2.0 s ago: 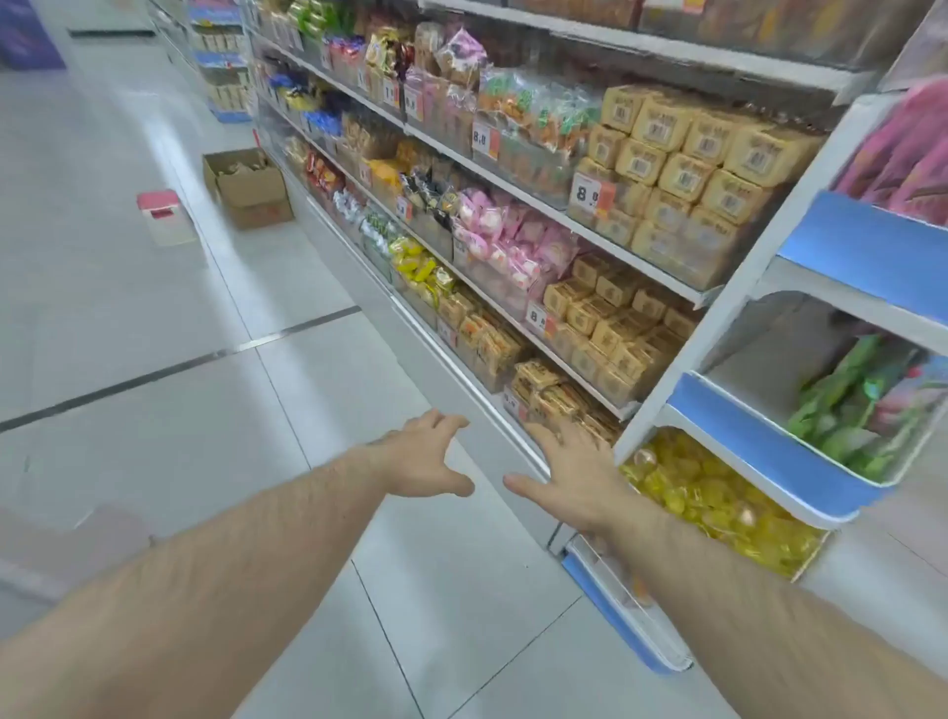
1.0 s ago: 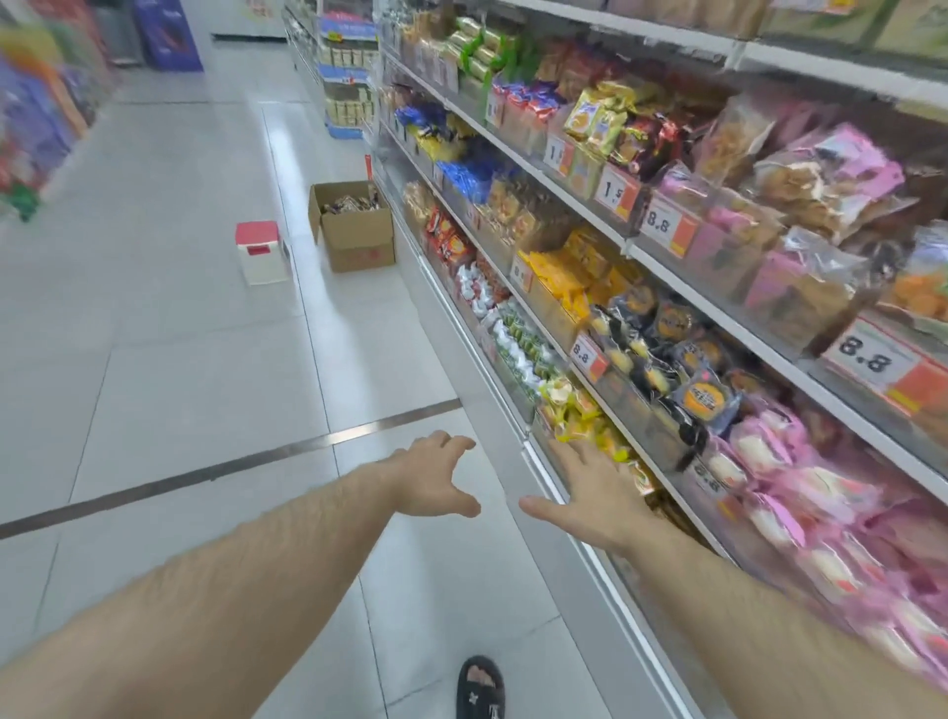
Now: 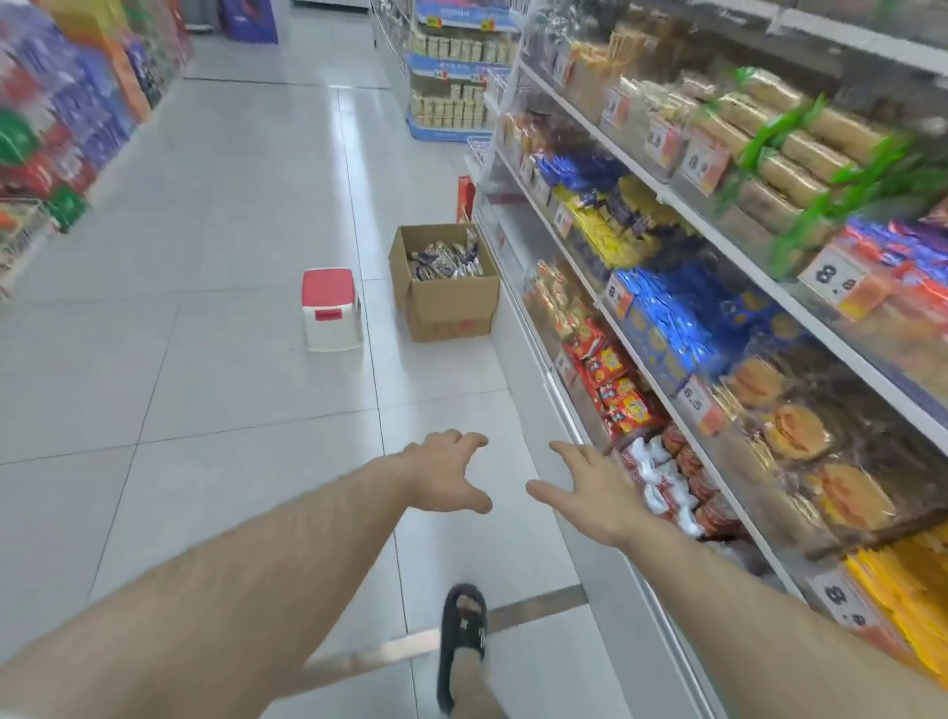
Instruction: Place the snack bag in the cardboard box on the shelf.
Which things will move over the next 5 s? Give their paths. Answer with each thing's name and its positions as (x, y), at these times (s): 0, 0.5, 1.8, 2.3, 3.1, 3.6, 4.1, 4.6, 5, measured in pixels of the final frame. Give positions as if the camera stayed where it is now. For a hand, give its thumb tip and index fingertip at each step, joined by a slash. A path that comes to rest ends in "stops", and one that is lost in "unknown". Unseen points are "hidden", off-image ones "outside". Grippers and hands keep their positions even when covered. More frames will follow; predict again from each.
clear plastic shelf bin: hidden hidden (528, 246) (528, 246) (525, 240) (510, 241) (501, 237) stops
left hand: (490, 499)/(484, 433) (420, 275)/(419, 249) (458, 159)/(472, 155) (480, 194)/(497, 197) (502, 237)/(509, 236) (488, 241)/(495, 238) (466, 235)/(480, 229) (454, 249)/(466, 249) (446, 271)/(451, 266)
right hand: (527, 480)/(551, 440) (447, 268)/(464, 258) (469, 167)/(484, 178) (491, 209)/(504, 218) (504, 251)/(505, 257) (490, 252)/(494, 258) (470, 246)/(472, 249) (449, 275)/(451, 280) (453, 297)/(458, 299)

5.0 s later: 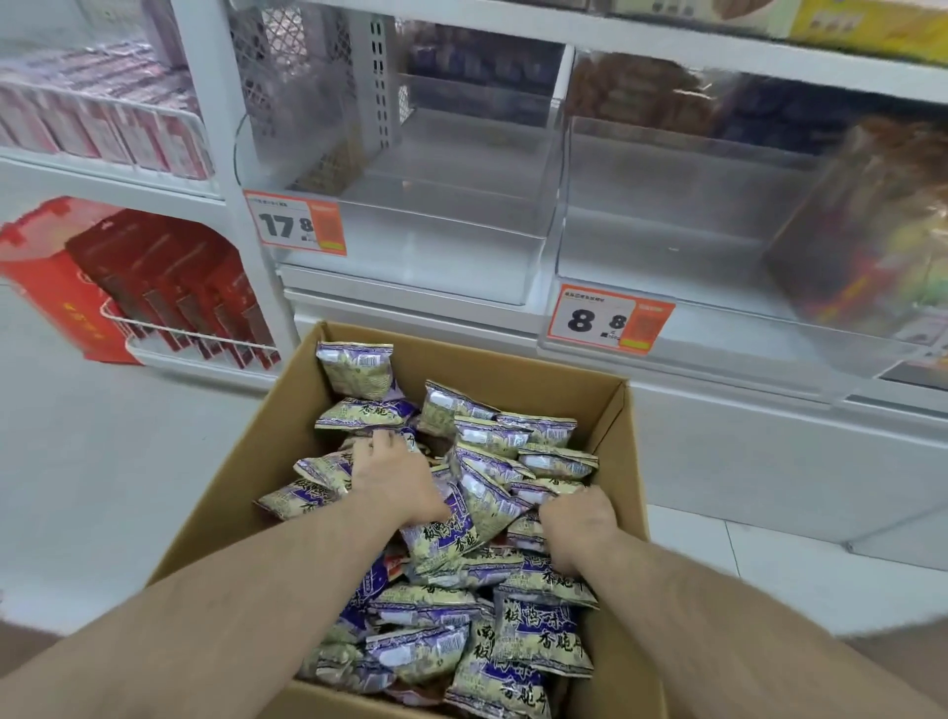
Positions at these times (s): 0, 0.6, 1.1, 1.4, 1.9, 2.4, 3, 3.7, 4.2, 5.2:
purple and cream snack bag: (545, 531) (508, 432) (471, 384) (514, 320) (457, 339) (503, 290) (505, 322) (687, 189) (600, 209) (607, 213)
purple and cream snack bag: (440, 522) (398, 540) (399, 493) (367, 368) (395, 370) (432, 331) (484, 334) (679, 215) (602, 205) (611, 184)
left hand: (451, 511)/(408, 479) (405, 493)/(384, 491) (393, 472)/(382, 461) (357, 342)/(368, 345) (393, 342)/(431, 347) (392, 302)/(447, 315) (456, 268)/(467, 227) (603, 211)/(571, 153) (552, 236)/(571, 148) (490, 304)/(491, 244)
right hand: (565, 543)/(563, 527) (567, 438)/(539, 413) (553, 418)/(522, 378) (582, 387)/(565, 344) (535, 397)/(513, 359) (540, 393)/(517, 340) (462, 352)/(496, 283) (664, 180)/(661, 191) (581, 212)/(612, 214) (579, 185)/(574, 186)

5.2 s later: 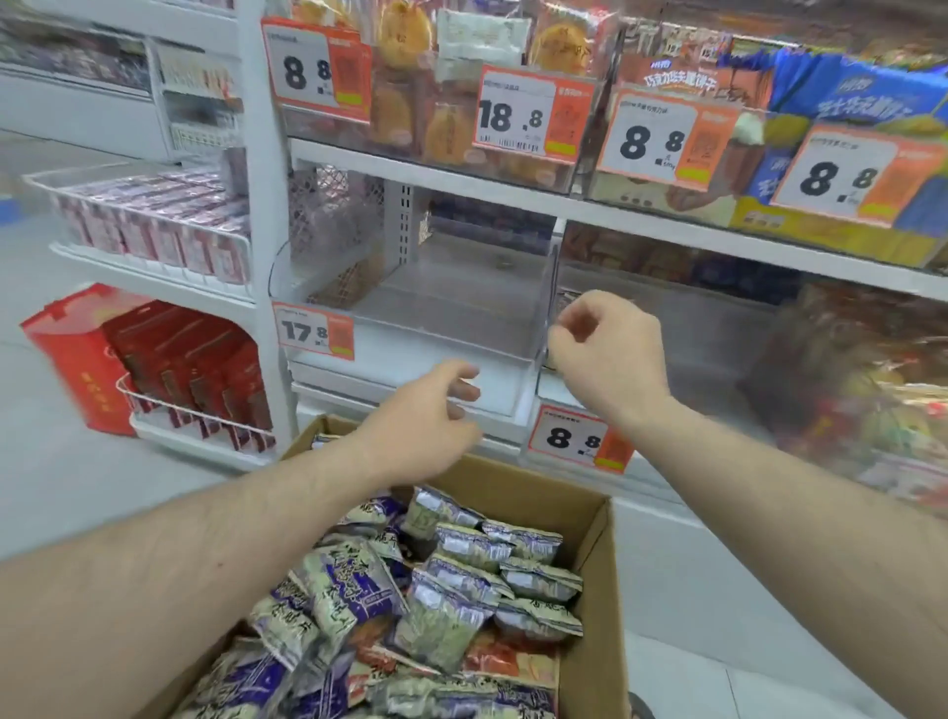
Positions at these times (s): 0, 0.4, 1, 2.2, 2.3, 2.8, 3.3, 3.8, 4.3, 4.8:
purple and cream snack bag: hidden (459, 566) (376, 538) (298, 473) (304, 478) (393, 490) (472, 471) (635, 382) (593, 342) (592, 338)
purple and cream snack bag: hidden hidden (420, 617) (460, 544) (457, 526) (425, 501) (482, 443) (650, 351) (587, 357) (587, 364)
left hand: (476, 421)/(481, 366) (388, 524)/(398, 493) (358, 496)/(336, 570) (323, 439)/(315, 433) (334, 426)/(319, 434) (382, 390)/(434, 438) (481, 443)/(471, 389) (593, 286)/(582, 307) (544, 345)/(556, 324) (548, 343)/(563, 330)
right hand: (558, 326)/(554, 326) (468, 610)/(475, 604) (426, 566)/(423, 540) (486, 522)/(478, 502) (485, 509)/(476, 485) (463, 474)/(456, 451) (491, 454)/(499, 422) (654, 345)/(625, 349) (566, 356)/(589, 353) (564, 366)/(578, 368)

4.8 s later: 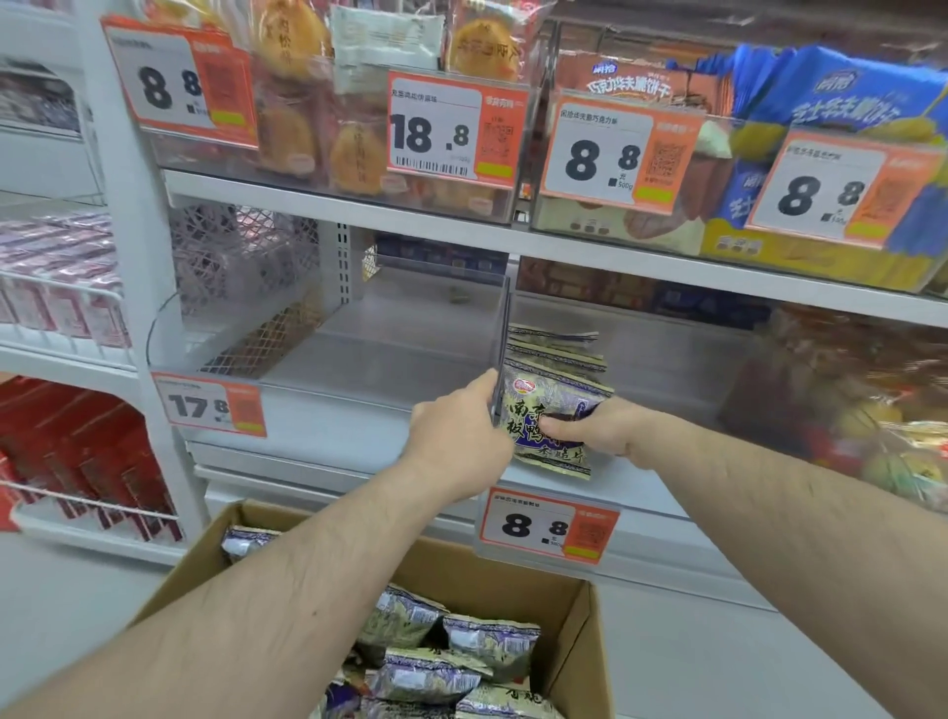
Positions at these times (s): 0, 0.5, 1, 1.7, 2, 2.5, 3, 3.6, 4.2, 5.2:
purple and cream snack bag: (554, 388) (559, 370) stops
purple and cream snack bag: hidden hidden hidden (424, 690) (424, 690) (338, 676) (208, 705) (196, 694) (239, 677) (611, 501)
purple and cream snack bag: hidden hidden hidden hidden hidden hidden outside (329, 654) (267, 677) (626, 484)
left hand: (501, 402)/(518, 383) (506, 406)/(507, 367) (499, 422)/(521, 378) (431, 483)/(429, 413) (286, 627)/(297, 587) (256, 656)/(243, 682) (215, 662)/(233, 634) (197, 621)/(209, 617) (238, 575)/(296, 574) (573, 399)/(532, 373)
right hand: (525, 423)/(541, 420) (549, 418)/(593, 425) (567, 395)/(576, 422) (552, 393)/(582, 371) (398, 623)/(403, 621) (375, 672)/(381, 649) outside/(406, 663) (384, 686)/(356, 620) outside/(275, 625) (637, 526)/(606, 469)

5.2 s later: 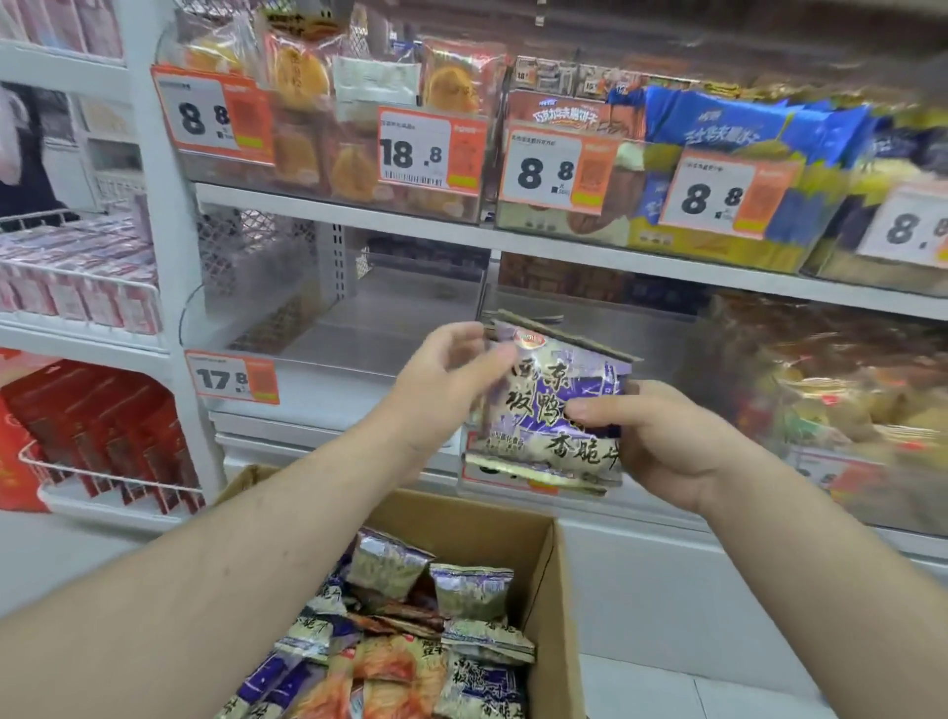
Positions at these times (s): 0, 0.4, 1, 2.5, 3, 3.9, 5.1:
purple and cream snack bag: (545, 422) (533, 388) stops
purple and cream snack bag: (554, 408) (533, 399) (518, 407) (521, 414) stops
purple and cream snack bag: hidden hidden (479, 637) (262, 636) (235, 626) (258, 633) (649, 364)
purple and cream snack bag: hidden hidden hidden outside outside (260, 647) (659, 352)
left hand: (517, 350)/(492, 337) (480, 379)/(488, 387) (471, 385)/(484, 382) (282, 604)/(289, 620) (227, 650)/(234, 610) (297, 609)/(279, 582) (527, 336)/(491, 297)
right hand: (561, 435)/(549, 408) (527, 420)/(538, 409) (505, 437)/(527, 432) (266, 688)/(267, 610) outside (345, 702)/(276, 584) (648, 356)/(637, 357)

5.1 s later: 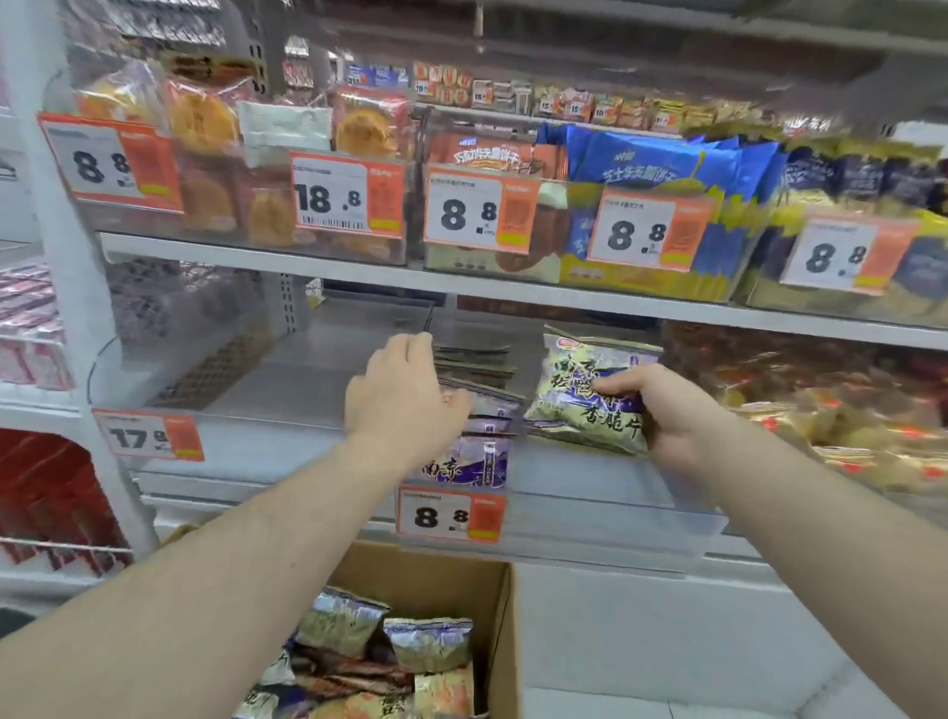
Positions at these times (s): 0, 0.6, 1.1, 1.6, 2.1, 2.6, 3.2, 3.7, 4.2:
purple and cream snack bag: (590, 400) (549, 386) (545, 392) (523, 408) stops
purple and cream snack bag: (595, 390) (546, 394) (543, 404) (531, 431) stops
purple and cream snack bag with orange packet: hidden hidden hidden hidden hidden hidden (413, 718) (408, 672) (329, 707)
left hand: (461, 380)/(424, 339) (397, 416)/(403, 352) (401, 413)/(407, 359) (334, 459)/(334, 423) (286, 693)/(294, 680) (312, 687)/outside outside outside/(209, 713) (249, 650)/(301, 657)
right hand: (585, 394)/(578, 392) (531, 402)/(559, 390) (534, 416)/(541, 411) (509, 380)/(520, 358) outside (368, 714)/(361, 695) (422, 695)/(442, 692) (401, 677)/(419, 659) (351, 717)/(323, 672)

